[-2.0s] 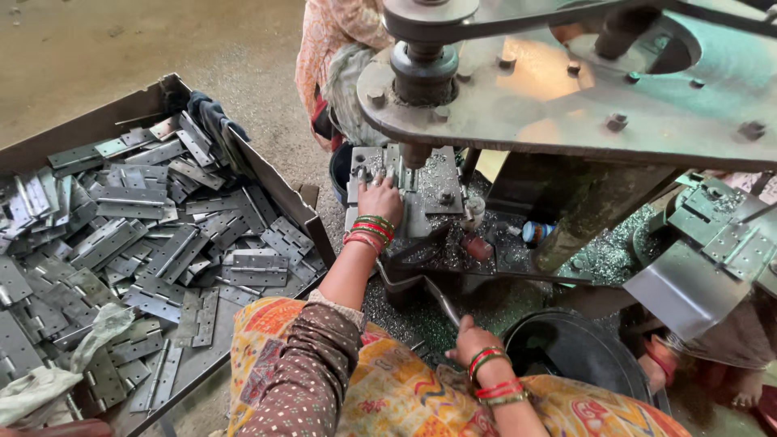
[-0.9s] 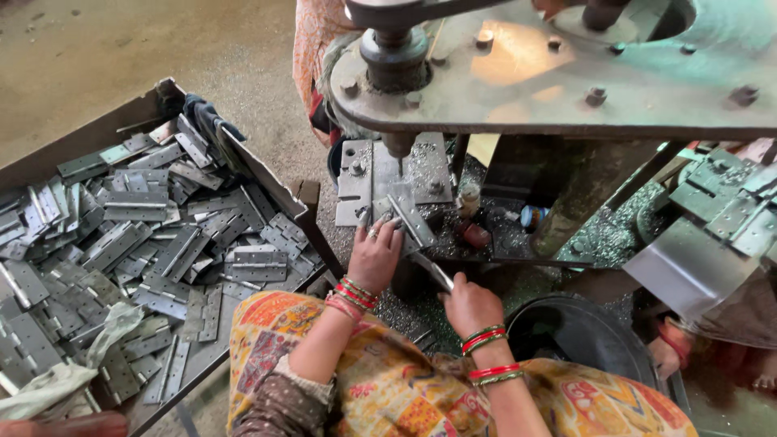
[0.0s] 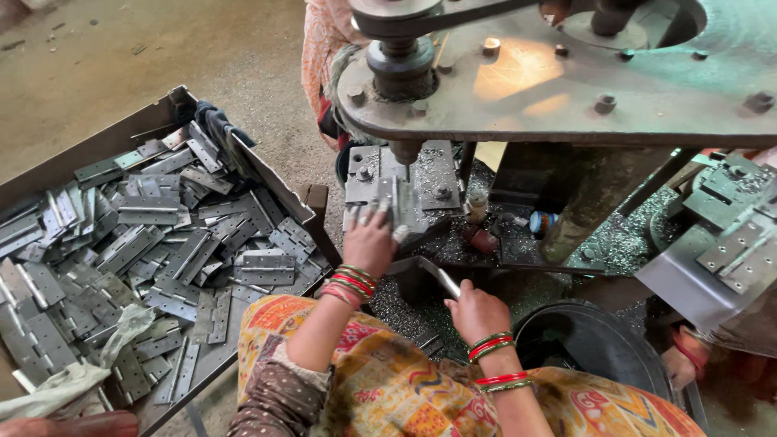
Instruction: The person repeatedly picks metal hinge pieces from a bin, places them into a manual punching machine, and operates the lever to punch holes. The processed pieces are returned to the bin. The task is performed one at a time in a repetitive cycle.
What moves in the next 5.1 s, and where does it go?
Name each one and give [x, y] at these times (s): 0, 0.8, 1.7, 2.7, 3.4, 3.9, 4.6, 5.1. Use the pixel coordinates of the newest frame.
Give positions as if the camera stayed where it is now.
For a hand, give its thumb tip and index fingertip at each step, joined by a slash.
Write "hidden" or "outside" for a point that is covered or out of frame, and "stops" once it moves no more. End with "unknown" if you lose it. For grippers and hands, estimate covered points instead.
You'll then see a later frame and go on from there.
bent metal press lever: [429, 266] [436, 284] [431, 273] [433, 275] [432, 279] [424, 265] stops
steel hinge: [392, 204] [400, 201] [399, 190] [399, 161] [390, 160] [394, 166] stops
steel hinge: [265, 268] [265, 268] [265, 268] [265, 268] [265, 268] [252, 263] [254, 266] [305, 228]
left hand: [396, 233]/[386, 220] [401, 238]/[393, 233] [399, 220]/[396, 218] [395, 185]/[396, 189] [389, 199]/[386, 201] [267, 245]/[266, 233] [264, 273]/[250, 265] [298, 222]/[296, 216]
right hand: [447, 300]/[466, 299] [450, 353]/[472, 315] [450, 325]/[473, 309] [449, 339]/[471, 314] [451, 345]/[469, 313] [444, 291]/[459, 285] stops

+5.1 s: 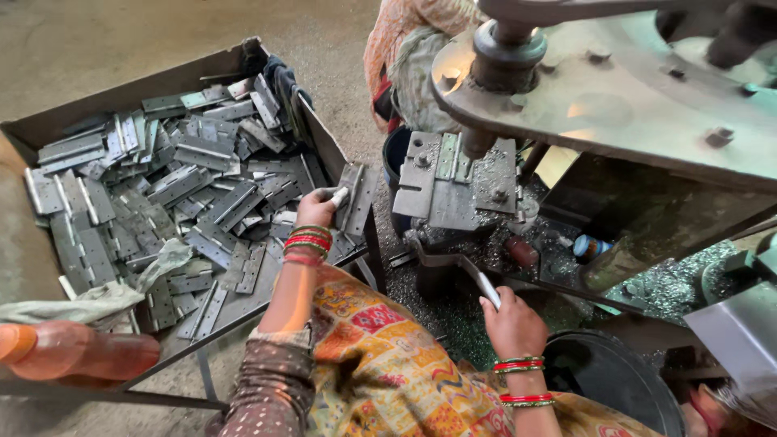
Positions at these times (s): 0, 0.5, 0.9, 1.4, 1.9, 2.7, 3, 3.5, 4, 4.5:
bent metal press lever: [467, 266] [470, 264] [467, 264] [467, 267] [463, 284] [465, 279] [467, 267] [467, 268] [468, 285] [466, 272]
steel hinge: [352, 199] [363, 197] [430, 198] [451, 203] [448, 192] [450, 174] [449, 182] [454, 172] [458, 165] [455, 155]
left hand: [345, 192]/[344, 185] [353, 192]/[350, 189] [416, 202]/[407, 175] [461, 226]/[446, 213] [451, 219]/[441, 209] [443, 205]/[439, 191] [442, 213]/[438, 201] [447, 198]/[445, 197] [449, 196]/[449, 195] [448, 184]/[445, 185]
right hand: [484, 295]/[500, 292] [484, 294]/[498, 292] [484, 296]/[498, 293] [482, 300]/[497, 296] [467, 345]/[493, 324] [469, 343]/[496, 323] [479, 314]/[503, 308] [477, 314]/[502, 307] [468, 350]/[497, 327] [474, 331]/[499, 317]

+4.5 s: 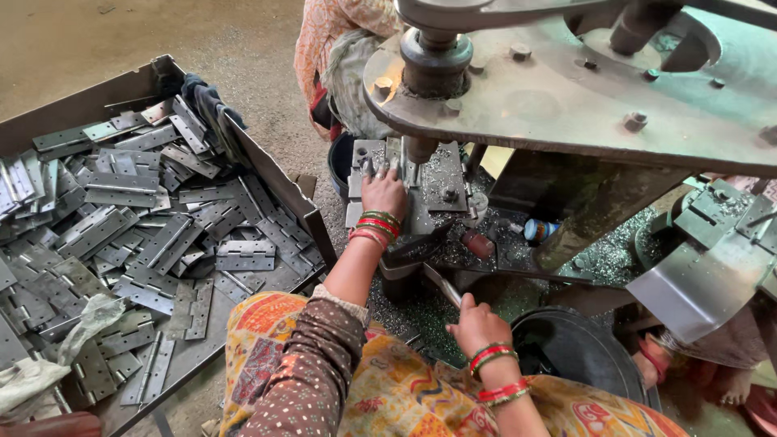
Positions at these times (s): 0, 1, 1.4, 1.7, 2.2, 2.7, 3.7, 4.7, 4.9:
steel hinge: [402, 161] [419, 226] [403, 229] [405, 220] [398, 210] [396, 212] [402, 199] [401, 188] [399, 179]
left hand: [400, 191]/[397, 191] [412, 249]/[413, 235] [391, 220]/[378, 210] [389, 216]/[381, 195] [397, 213]/[401, 198] [393, 246]/[374, 218] [402, 228]/[393, 216] [401, 212]/[396, 203] [398, 214]/[393, 207]
right hand: [449, 332]/[470, 313] [452, 296]/[471, 298] [451, 297]/[469, 297] [450, 298]/[468, 297] [450, 298]/[468, 298] [451, 297]/[470, 298] [445, 344]/[468, 314] [448, 335]/[473, 307] [444, 357]/[470, 317]

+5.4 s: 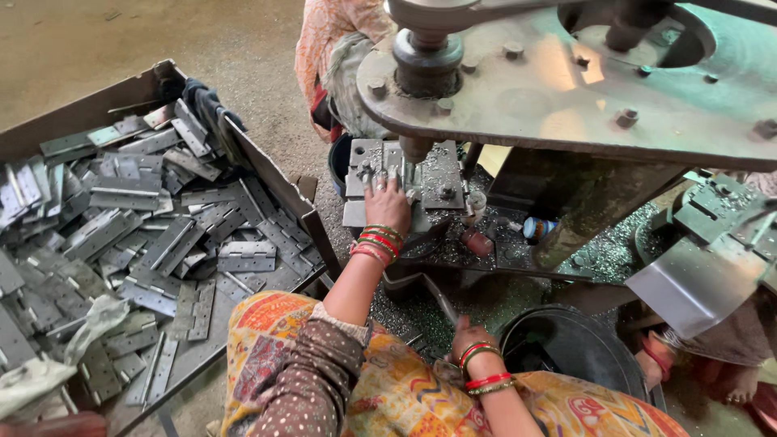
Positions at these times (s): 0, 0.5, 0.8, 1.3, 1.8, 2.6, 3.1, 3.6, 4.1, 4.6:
steel hinge: [284, 234] [284, 234] [284, 234] [284, 234] [284, 234] [271, 229] [277, 205] [375, 209] [374, 208] [403, 218]
left hand: [399, 199]/[398, 194] [399, 196]/[396, 195] [395, 200]/[393, 199] [254, 214]/[241, 208] [303, 240]/[272, 229] [267, 232]/[258, 236] [284, 228]/[264, 211] [366, 244]/[372, 222] [371, 240]/[376, 222] [410, 258]/[418, 234]
right hand: [439, 354]/[466, 322] [445, 337]/[470, 316] [442, 353]/[465, 325] [443, 341]/[469, 319] [445, 309]/[465, 311] stops

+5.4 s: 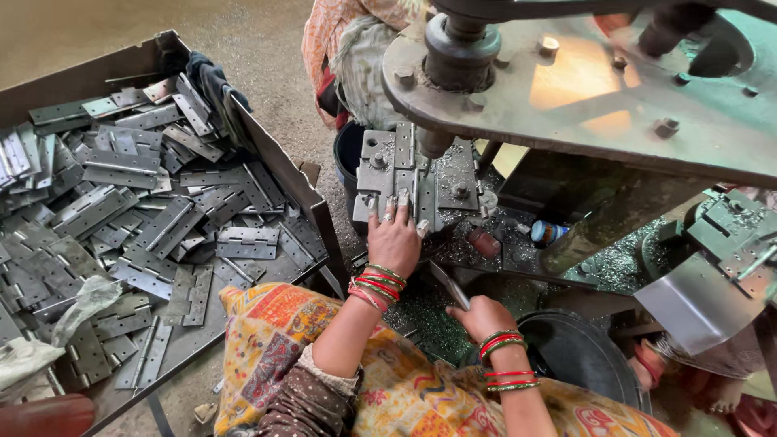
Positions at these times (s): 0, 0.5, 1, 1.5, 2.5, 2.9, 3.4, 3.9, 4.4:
steel hinge: [414, 198] [410, 197] [413, 183] [411, 183] [420, 172] [416, 157] [419, 183] [421, 210] [407, 204]
left hand: [414, 231]/[405, 223] [414, 226]/[405, 221] [412, 213]/[407, 206] [410, 213]/[404, 206] [416, 203]/[410, 201] [416, 182]/[409, 181] [420, 218]/[412, 222] [411, 222]/[408, 208] [400, 209]/[376, 182]
right hand: [450, 312]/[471, 325] [444, 314]/[466, 328] [446, 319]/[464, 326] [445, 318]/[461, 326] [445, 317]/[464, 321] [452, 314]/[468, 317] [474, 278]/[479, 281] stops

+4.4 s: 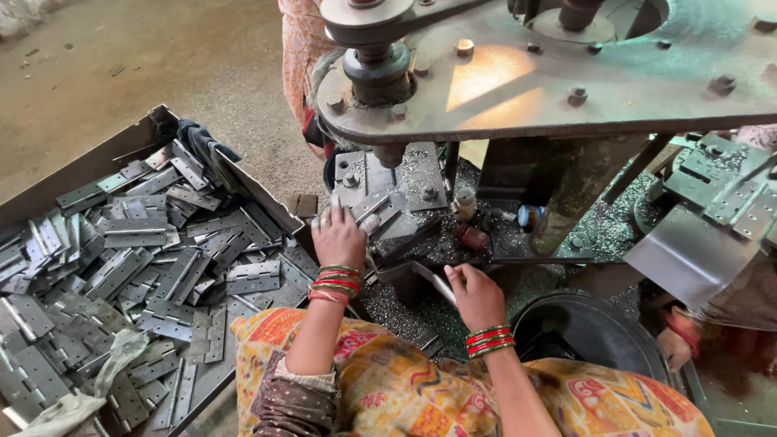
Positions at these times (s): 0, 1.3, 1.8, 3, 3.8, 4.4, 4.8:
bent metal press lever: [422, 271] [423, 275] [426, 284] [428, 287] [414, 271] stops
steel hinge: [374, 216] [382, 202] [381, 193] [370, 172] [380, 170] stops
steel hinge: [253, 278] [253, 278] [253, 278] [253, 278] [250, 274] [269, 278] [273, 265]
left hand: [371, 222]/[345, 202] [384, 229]/[377, 218] [385, 222]/[377, 214] [381, 200]/[376, 194] [257, 275]/[217, 270] [263, 281]/[223, 264] [269, 262]/[258, 254]
right hand: [447, 269]/[456, 278] [439, 305]/[460, 304] [436, 315]/[455, 314] [445, 317]/[461, 316] [438, 286]/[448, 285] stops

